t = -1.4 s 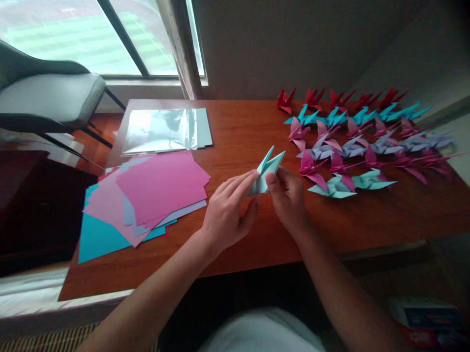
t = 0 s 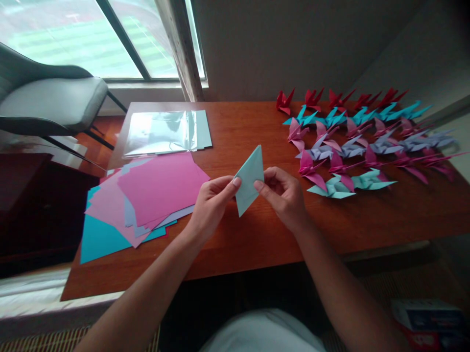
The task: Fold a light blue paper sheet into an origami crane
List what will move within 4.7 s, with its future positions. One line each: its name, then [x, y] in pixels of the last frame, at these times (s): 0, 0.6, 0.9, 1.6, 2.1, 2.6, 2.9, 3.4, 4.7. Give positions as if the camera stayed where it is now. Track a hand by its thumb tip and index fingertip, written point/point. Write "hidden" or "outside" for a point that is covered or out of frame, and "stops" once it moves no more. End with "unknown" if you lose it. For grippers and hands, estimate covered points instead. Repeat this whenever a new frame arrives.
light blue folded origami paper: [249, 180] [246, 181] [246, 181] [245, 183] [247, 184] [251, 184] [247, 180] [246, 179] [258, 192]
left hand: [245, 180]/[250, 190] [254, 186]/[251, 189] [254, 187]/[252, 189] [249, 183]/[252, 189] [251, 187]/[254, 190] [256, 191]/[256, 192] [251, 186]/[253, 190] [244, 178]/[250, 184] [249, 190]/[256, 201]
right hand: [255, 184]/[260, 188] [258, 181]/[259, 159] [258, 182]/[256, 160] [257, 184]/[255, 176] [259, 187]/[254, 178] [260, 186]/[258, 169] [256, 188]/[243, 187] [258, 191]/[243, 191] [253, 182]/[257, 188]

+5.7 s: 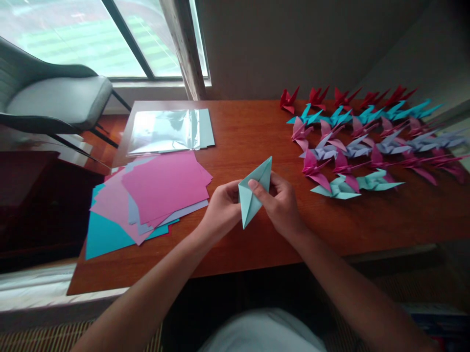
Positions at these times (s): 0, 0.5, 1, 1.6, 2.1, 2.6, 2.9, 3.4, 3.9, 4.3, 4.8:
light blue folded origami paper: [255, 191] [257, 191] [256, 192] [259, 189] [254, 185] [250, 179] [253, 180] [267, 180] [252, 199] stops
left hand: [269, 201]/[261, 199] [253, 187]/[255, 202] [249, 184]/[246, 202] [260, 187]/[253, 195] [253, 183]/[248, 192] [254, 180]/[249, 189] [262, 193]/[256, 194] [258, 187]/[255, 198] [230, 202]/[230, 190] [258, 238]/[255, 207] [250, 226]/[254, 209]
right hand: [249, 182]/[255, 190] [252, 181]/[257, 188] [252, 181]/[258, 189] [255, 179]/[264, 188] [252, 181]/[257, 190] [254, 181]/[260, 193] [255, 180]/[259, 192] [279, 163]/[282, 179] [268, 193]/[270, 199] [274, 193]/[271, 191] [266, 211]/[255, 207]

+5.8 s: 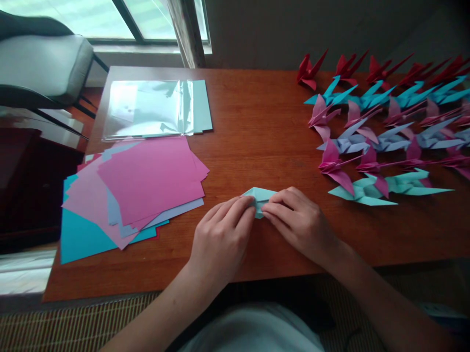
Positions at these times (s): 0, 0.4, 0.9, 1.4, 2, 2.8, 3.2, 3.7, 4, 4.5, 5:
left hand: [251, 218]/[256, 211] [250, 217]/[258, 212] [251, 215]/[256, 211] [253, 214]/[256, 210] [253, 211]/[254, 209] [252, 211]/[255, 212] [255, 208]/[254, 210] stops
right hand: [267, 213]/[263, 213] [267, 215]/[262, 216] [265, 209]/[261, 213] [273, 213]/[266, 213] [268, 209]/[267, 214] [270, 206]/[271, 213] stops

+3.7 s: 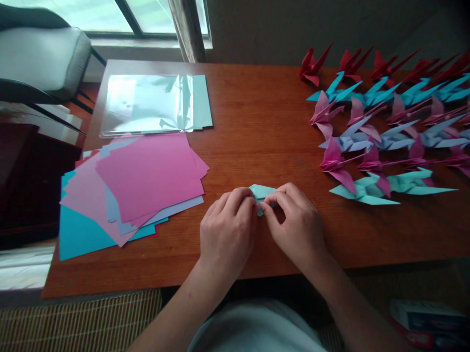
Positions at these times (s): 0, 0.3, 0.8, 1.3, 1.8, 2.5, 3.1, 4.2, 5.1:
light blue folded origami paper: [258, 198] [259, 199] [259, 198] [260, 198] [261, 198] [261, 198] [260, 199] [261, 206] [249, 210]
left hand: [255, 206]/[255, 208] [254, 205]/[255, 206] [255, 205]/[256, 205] [255, 205]/[256, 204] [254, 205]/[256, 204] [253, 206]/[256, 204] [253, 206]/[257, 204] [261, 231]/[266, 218] [247, 233]/[245, 211]
right hand: [265, 203]/[267, 209] [264, 202]/[267, 208] [264, 202]/[266, 207] [268, 202]/[267, 205] [273, 202]/[272, 206] [277, 203]/[275, 207] [268, 202]/[273, 209] [263, 203]/[249, 194] [263, 229]/[253, 215]

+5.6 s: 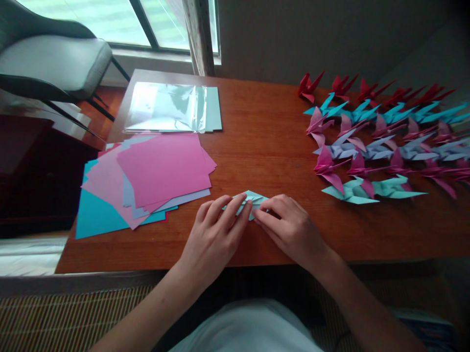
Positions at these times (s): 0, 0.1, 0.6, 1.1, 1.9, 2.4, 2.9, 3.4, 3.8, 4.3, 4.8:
left hand: [241, 223]/[251, 205] [241, 226]/[251, 211] [243, 224]/[248, 214] [244, 221]/[249, 216] [245, 216]/[248, 215] [246, 210]/[248, 212] [244, 211]/[248, 212] [244, 211]/[248, 213] [246, 210]/[247, 211] [245, 209]/[248, 212] [242, 211]/[249, 210]
right hand: [260, 219]/[253, 214] [259, 217]/[252, 215] [260, 217]/[252, 216] [261, 218]/[252, 217] [257, 214]/[252, 215] [257, 209]/[255, 212] [257, 210]/[256, 215] [258, 210]/[256, 215] [258, 211]/[255, 212] [270, 213]/[257, 211] [259, 210]/[255, 211]

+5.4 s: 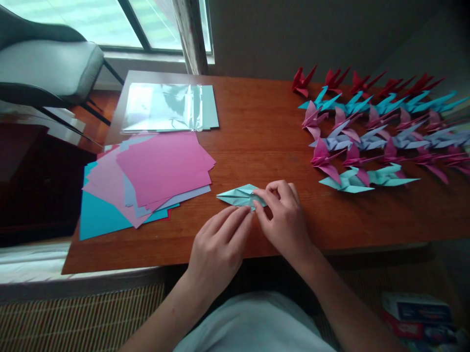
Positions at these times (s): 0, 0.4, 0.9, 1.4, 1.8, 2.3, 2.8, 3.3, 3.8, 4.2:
light blue folded origami paper: [248, 198] [249, 199] [256, 207] [252, 209] [254, 206] [254, 205] stops
left hand: [242, 228]/[254, 215] [238, 220]/[248, 207] [241, 212]/[250, 202] [242, 198]/[246, 195] [249, 217]/[255, 208] [249, 220]/[253, 212] [249, 219]/[253, 215] [249, 212]/[251, 213] stops
right hand: [258, 201]/[253, 194] [260, 208]/[254, 195] [266, 206]/[256, 203] [264, 206]/[259, 199] [262, 205]/[254, 198] [263, 218]/[255, 214] [263, 214]/[257, 214] [261, 214]/[256, 214] [261, 209]/[260, 212] [262, 209]/[261, 212]

